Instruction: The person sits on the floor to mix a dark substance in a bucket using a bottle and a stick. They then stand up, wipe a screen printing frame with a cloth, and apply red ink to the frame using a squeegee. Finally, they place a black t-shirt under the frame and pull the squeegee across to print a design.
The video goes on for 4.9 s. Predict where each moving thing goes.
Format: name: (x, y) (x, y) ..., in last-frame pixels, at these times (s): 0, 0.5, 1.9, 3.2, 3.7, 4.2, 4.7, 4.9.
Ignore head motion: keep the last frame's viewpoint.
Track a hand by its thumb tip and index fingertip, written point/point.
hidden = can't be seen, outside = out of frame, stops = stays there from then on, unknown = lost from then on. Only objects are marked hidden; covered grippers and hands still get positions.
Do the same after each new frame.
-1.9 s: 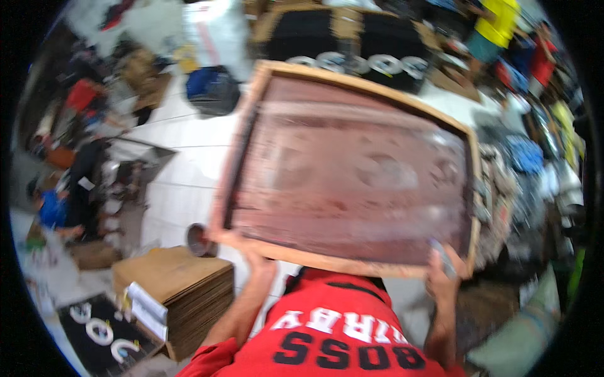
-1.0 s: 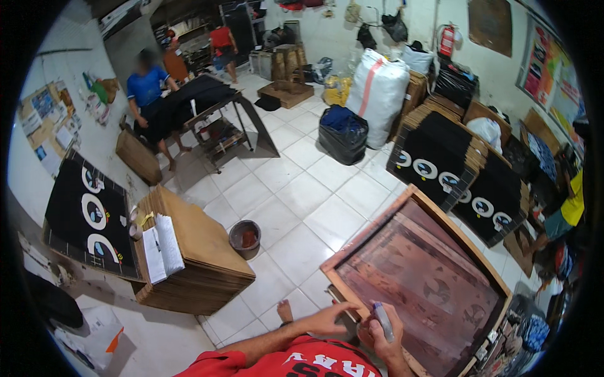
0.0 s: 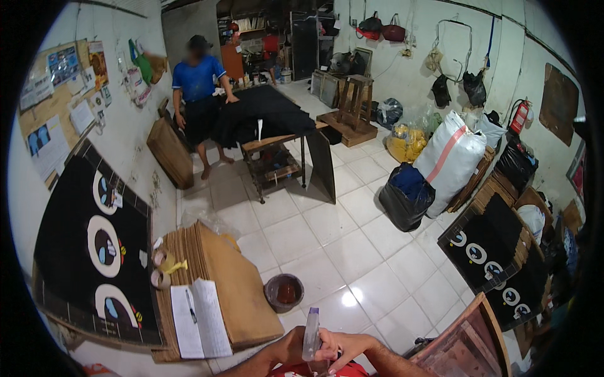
clear plastic spray bottle body: (319, 363) (309, 259) (309, 289) (280, 288) stops
trigger spray head with purple nozzle: (311, 334) (287, 239) (293, 310) (288, 340) stops
left hand: (330, 355)/(324, 353) (306, 238)/(305, 242) (286, 300)/(288, 304) (276, 336)/(281, 335) stops
right hand: (329, 371)/(311, 352) (300, 273)/(310, 253) (316, 286)/(302, 292) (284, 286)/(278, 286) (283, 287)/(279, 286) stops

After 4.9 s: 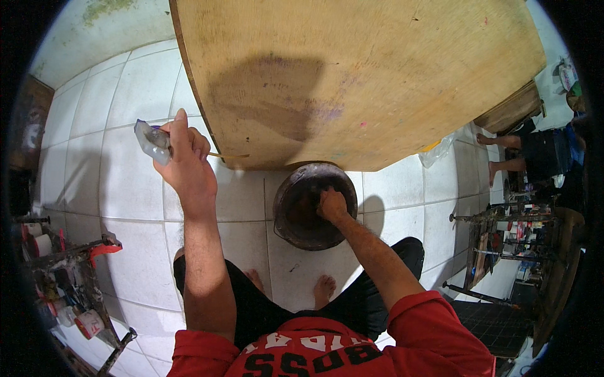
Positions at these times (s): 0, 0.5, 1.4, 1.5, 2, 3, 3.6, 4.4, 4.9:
clear plastic spray bottle body: (317, 199) (317, 199) (318, 197) (319, 198) (317, 198) (316, 199) (322, 197) (328, 201) (327, 207)
trigger spray head with purple nozzle: (154, 141) (155, 140) (162, 137) (164, 136) (163, 138) (210, 133) (294, 155) (303, 153) (306, 158)
left hand: (182, 116)/(182, 138) (184, 113)/(183, 134) (191, 112)/(189, 131) (191, 110)/(191, 135) (191, 114)/(190, 133) (241, 119)/(234, 127) (323, 153)/(315, 160) (329, 168)/(332, 173) (333, 171)/(330, 176)
right hand: (320, 195)/(327, 195) (319, 195)/(326, 194) (319, 203)/(321, 197) (319, 202)/(320, 197) (319, 204)/(322, 198) (318, 203)/(314, 192) (321, 206)/(328, 186) (328, 208)/(338, 181) (323, 212)/(346, 181)

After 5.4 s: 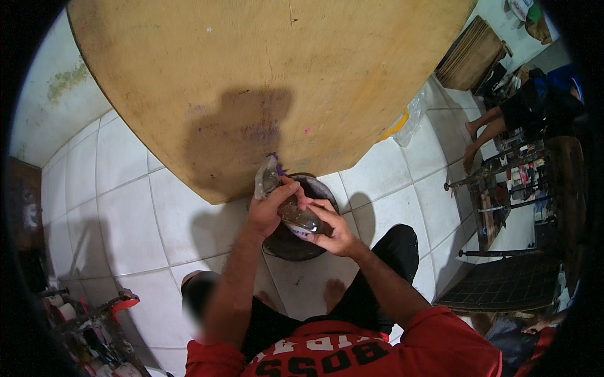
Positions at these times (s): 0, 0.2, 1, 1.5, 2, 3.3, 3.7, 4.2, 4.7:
trigger spray head with purple nozzle: (267, 176) (263, 175) (246, 173) (221, 177) (218, 180) (226, 180) stops
left hand: (290, 183)/(296, 191) (286, 180)/(296, 191) (273, 168)/(266, 172) (250, 162)/(244, 173) (247, 165)/(243, 178) (256, 167)/(251, 179) stops
right hand: (309, 233)/(304, 201) (319, 224)/(311, 197) (294, 226)/(304, 204) (306, 219)/(308, 210) stops

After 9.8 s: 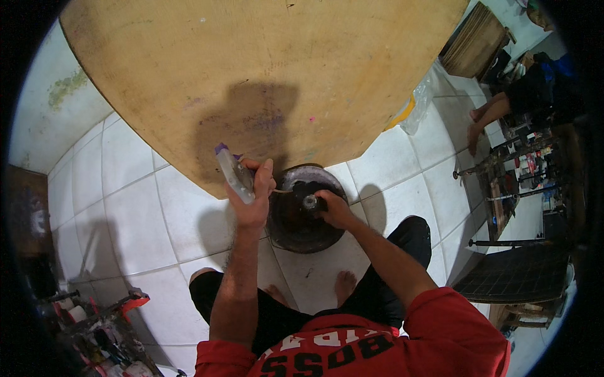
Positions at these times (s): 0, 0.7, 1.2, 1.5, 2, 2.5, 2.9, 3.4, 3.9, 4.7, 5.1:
clear plastic spray bottle body: (314, 205) (310, 203) (299, 204) (300, 207) (289, 210) (292, 206) (296, 205) (295, 204) (296, 204) (312, 204) (314, 201)
trigger spray head with purple nozzle: (235, 173) (270, 175) (264, 187) (264, 188) (259, 188) (265, 187) (272, 188) (268, 188) (269, 186) (284, 184) (284, 176)
left hand: (266, 162)/(260, 172) (299, 172)/(295, 177) (284, 177)/(296, 186) (278, 180)/(290, 192) (269, 181)/(282, 195) (275, 178)/(289, 188) (283, 179)/(294, 190) (278, 180)/(289, 195) (281, 178)/(294, 188) (306, 183)/(306, 182) (306, 178)/(302, 170)
right hand: (318, 212)/(316, 196) (311, 214)/(314, 191) (297, 216)/(303, 191) (300, 213)/(302, 194) (314, 193)/(306, 195) (309, 185)/(295, 190) (317, 181)/(304, 184) (320, 197)/(311, 198) (305, 187)/(293, 188) (306, 213)/(318, 193) (308, 210)/(323, 194)

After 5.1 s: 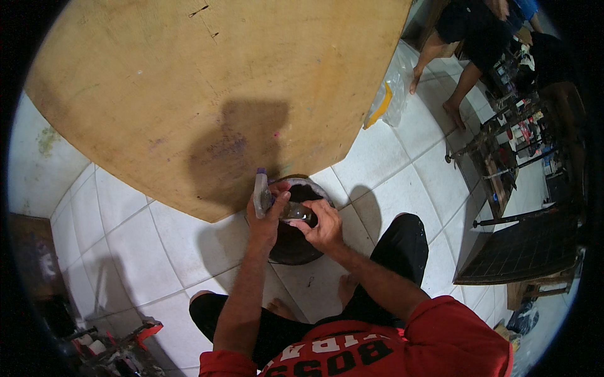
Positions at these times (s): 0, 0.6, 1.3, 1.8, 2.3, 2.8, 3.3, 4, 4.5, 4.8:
clear plastic spray bottle body: (297, 213) (291, 209) (288, 211) (290, 207) (292, 211) (295, 215) (301, 220) (301, 222) (310, 226) (336, 213)
trigger spray head with purple nozzle: (262, 193) (261, 184) (257, 186) (257, 179) (267, 179) (267, 181) (282, 202) (280, 204) (295, 206) (327, 201)
left hand: (284, 193)/(280, 184) (271, 196)/(268, 183) (265, 195)/(267, 176) (265, 192)/(271, 175) (273, 193)/(276, 175) (277, 191)/(281, 181) (303, 201)/(296, 197) (308, 201)/(306, 201) (321, 217)/(315, 205) (305, 259)/(282, 230)
right hand: (292, 223)/(305, 204) (294, 221)/(303, 201) (293, 222)/(301, 203) (296, 220)/(303, 200) (299, 221)/(307, 202) (301, 224)/(307, 205) (287, 223)/(294, 200) (295, 225)/(295, 200) (299, 230)/(304, 213) (316, 214)/(321, 201)

